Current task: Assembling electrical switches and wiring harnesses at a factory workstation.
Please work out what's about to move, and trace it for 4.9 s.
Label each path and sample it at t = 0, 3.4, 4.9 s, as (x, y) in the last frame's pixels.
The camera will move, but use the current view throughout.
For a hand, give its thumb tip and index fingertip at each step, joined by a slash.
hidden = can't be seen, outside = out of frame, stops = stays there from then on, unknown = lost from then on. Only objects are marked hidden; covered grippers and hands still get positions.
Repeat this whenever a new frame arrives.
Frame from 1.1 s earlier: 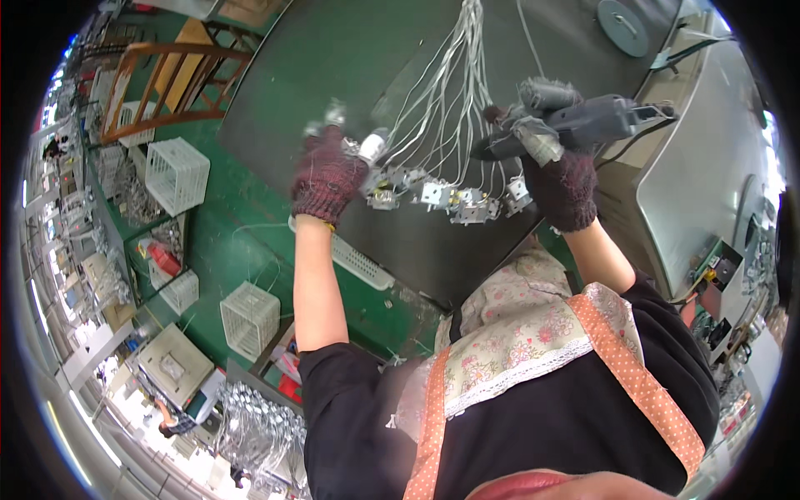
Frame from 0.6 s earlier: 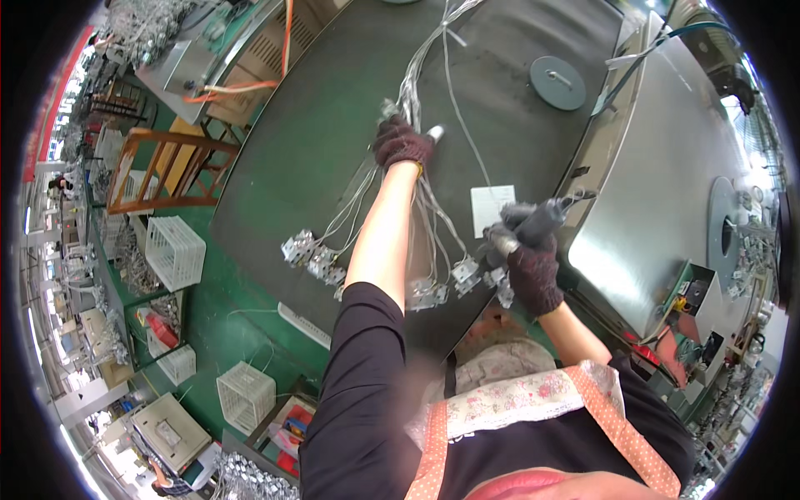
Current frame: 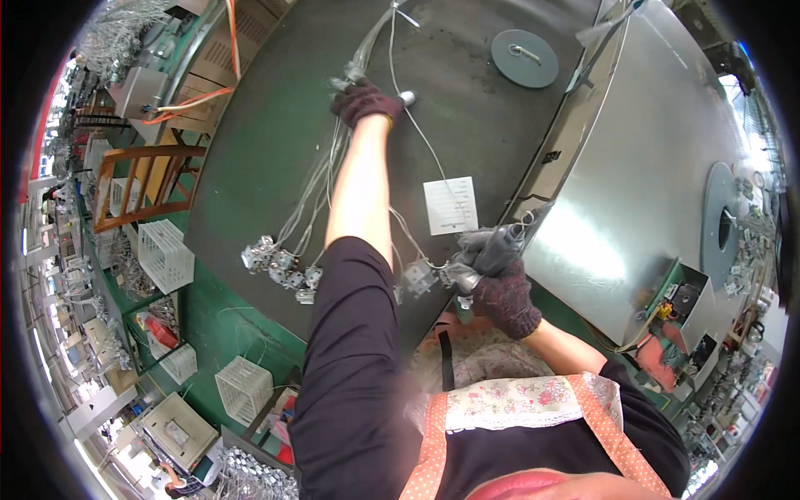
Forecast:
dark gray electric screwdriver: (495, 252) (453, 206) (453, 206)
bundle of wired metal switches: (322, 194) outside outside

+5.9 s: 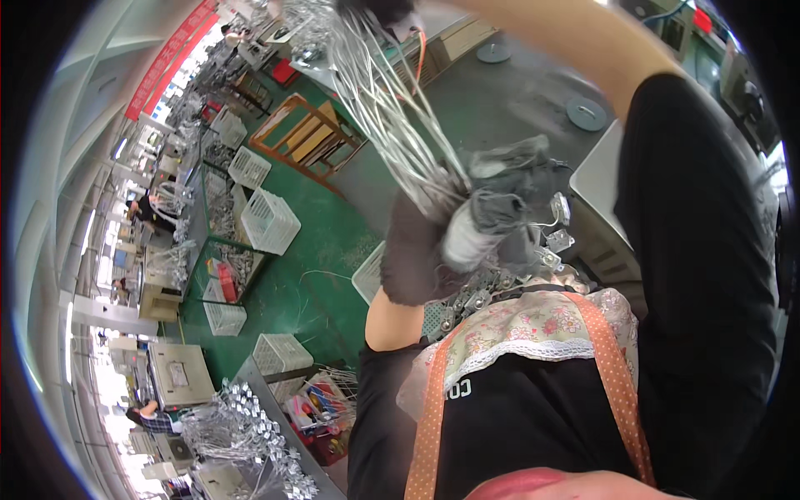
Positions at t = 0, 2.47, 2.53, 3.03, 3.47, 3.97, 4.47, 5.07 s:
bundle of wired metal switches: (438, 194) (694, 66) (692, 66) (693, 128) (727, 138) (692, 122) (692, 122) hidden
right hand: (320, 54)/(310, 59) (741, 175)/(739, 170) (740, 176)/(737, 172) (734, 229)/(731, 218) unknown

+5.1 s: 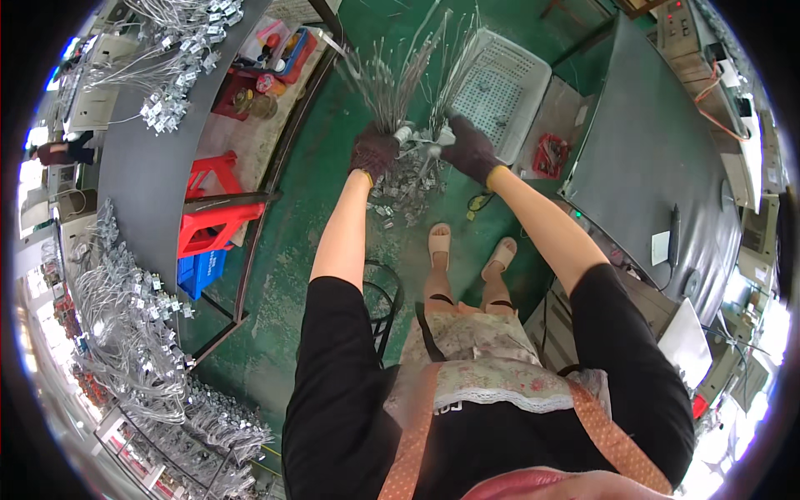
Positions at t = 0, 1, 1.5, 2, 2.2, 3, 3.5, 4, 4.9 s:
bundle of wired metal switches: (431, 147) (392, 175) (422, 170) (358, 172) (349, 160) (318, 220) (452, 276) (435, 158) (461, 224)
bundle of wired metal switches: (388, 140) (264, 243) (293, 244) (279, 278) (282, 267) (267, 365) stops
left hand: (405, 129)/(390, 119) (226, 229)/(222, 238) (279, 256)/(274, 253) (286, 276)/(282, 270) (297, 267)/(286, 265) (379, 206)/(337, 176) (488, 249)/(497, 185) (476, 173)/(470, 184) (453, 184)/(444, 175)
right hand: (431, 150)/(450, 117) (370, 140)/(366, 133) (400, 117)/(397, 118) (342, 81)/(339, 82) (311, 29)/(300, 46) unknown

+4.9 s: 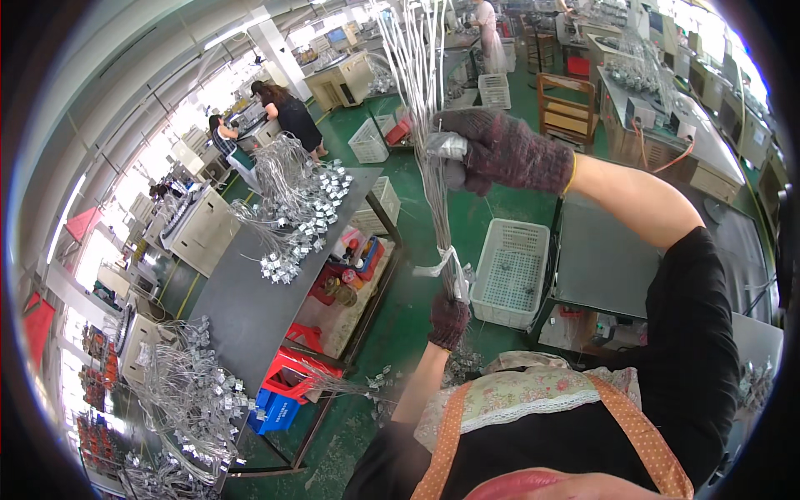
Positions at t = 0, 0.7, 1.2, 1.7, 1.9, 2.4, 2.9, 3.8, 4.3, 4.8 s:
dark gray electric screwdriver: (672, 269) (672, 269) (672, 269) (672, 269) (672, 269) (672, 269) (665, 280) (659, 287) (655, 291) (652, 274)
bundle of wired metal switches: (452, 275) (439, 279) (452, 267) (466, 238) (457, 239) (420, 204) (534, 153) (671, 225) (660, 231) (662, 205)
left hand: (461, 286)/(458, 286) (467, 265)/(468, 263) (470, 276)/(462, 264) (453, 253)/(454, 253) (443, 255)/(441, 253) (426, 177)/(428, 172) (540, 102)/(542, 110) (694, 268)/(695, 245) (631, 242)/(635, 238) (641, 271)/(638, 257)
right hand: (439, 146)/(433, 149) (466, 170)/(452, 147) (388, 160)/(375, 145) (422, 173)/(410, 165) (416, 177)/(407, 169) (627, 134)/(623, 126) (662, 296)/(669, 288) (659, 298)/(662, 289) (667, 298)/(661, 288) (651, 279)/(648, 275)

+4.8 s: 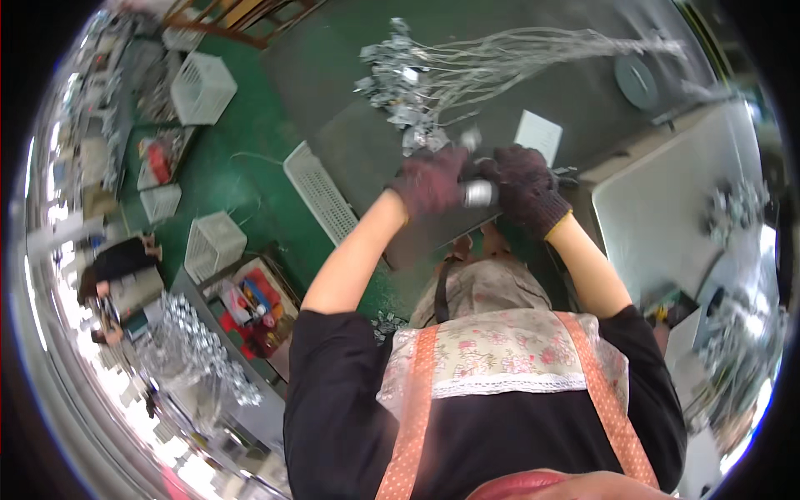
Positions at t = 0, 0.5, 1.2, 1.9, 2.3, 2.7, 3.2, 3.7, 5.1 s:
dark gray electric screwdriver: (500, 170) (545, 195) (538, 156) (560, 160) (551, 172) (553, 183) (558, 196) (556, 188) (542, 143)
bundle of wired metal switches: (456, 69) (456, 69) (437, 88) (454, 92) (445, 97) stops
left hand: (480, 180)/(464, 146) (507, 232)/(504, 197) (454, 150)/(433, 128) (426, 174)/(459, 173) (423, 175)/(462, 175) (423, 178)/(453, 175) (433, 173)/(467, 177) (441, 180)/(461, 185) (448, 181)/(470, 186)
right hand: (502, 181)/(495, 173) (512, 204)/(512, 188) (538, 137)/(525, 129) (529, 159)/(531, 134) (505, 168)/(506, 137) (503, 180)/(502, 149) (512, 197)/(505, 171) (510, 176)/(514, 148) (493, 139)/(503, 118)

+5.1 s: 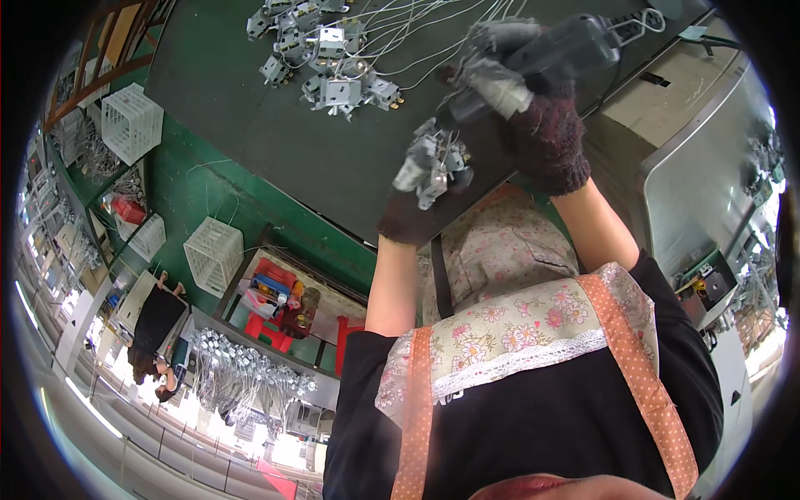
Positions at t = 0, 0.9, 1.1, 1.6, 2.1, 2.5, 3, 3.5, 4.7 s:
dark gray electric screwdriver: (540, 66) (507, 64) (548, 82) (552, 151) (544, 147) (534, 139) (527, 63) (516, 87) (534, 111)
bundle of wired metal switches: (356, 50) (355, 53) (358, 53) (358, 55) (355, 59) (356, 57) (355, 60) (348, 59) (339, 53)
left hand: (416, 151)/(447, 141) (493, 204)/(493, 180) (471, 180)/(453, 159) (463, 182)/(446, 160) (466, 181)/(450, 162) (465, 181)/(452, 161) (449, 187)/(422, 164) (397, 133)/(384, 120) (437, 142)/(425, 119)
right hand: (465, 93)/(472, 49) (454, 87)/(461, 62) (524, 96)/(517, 63) (496, 167)/(499, 132) (482, 170)/(482, 142) (478, 153)/(488, 113) (469, 87)/(472, 69) (458, 106)/(471, 77) (469, 110)/(482, 84)

